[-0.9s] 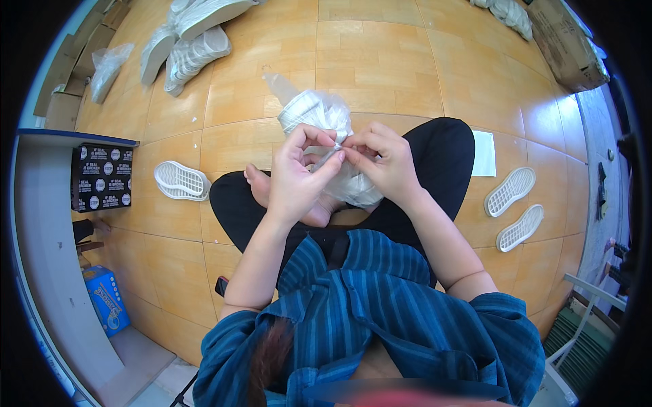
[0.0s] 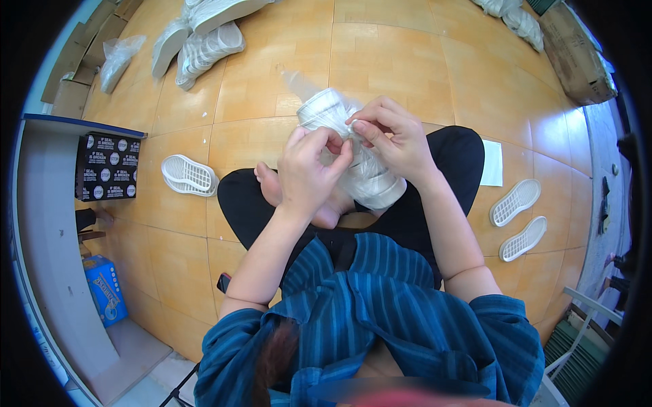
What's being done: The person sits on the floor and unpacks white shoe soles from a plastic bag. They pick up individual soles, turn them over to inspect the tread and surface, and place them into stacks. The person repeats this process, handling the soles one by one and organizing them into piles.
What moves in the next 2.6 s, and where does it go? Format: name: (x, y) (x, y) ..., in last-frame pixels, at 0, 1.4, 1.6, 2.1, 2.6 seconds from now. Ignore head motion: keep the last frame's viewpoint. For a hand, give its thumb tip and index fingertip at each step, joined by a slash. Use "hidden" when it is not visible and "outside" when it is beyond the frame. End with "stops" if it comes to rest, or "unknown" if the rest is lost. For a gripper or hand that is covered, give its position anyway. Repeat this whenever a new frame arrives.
clear plastic bag of white shoe soles: (351, 150) (364, 116) (438, 81) (531, 47) (531, 47)
left hand: (347, 146)/(335, 149) (231, 190)/(221, 186) (233, 189)/(222, 185) (231, 196)/(224, 195) (243, 222)/(224, 233)
right hand: (355, 128)/(353, 125) (399, 65)/(401, 71) (488, 35)/(490, 42) (411, 82)/(414, 79) (283, 72)/(279, 64)

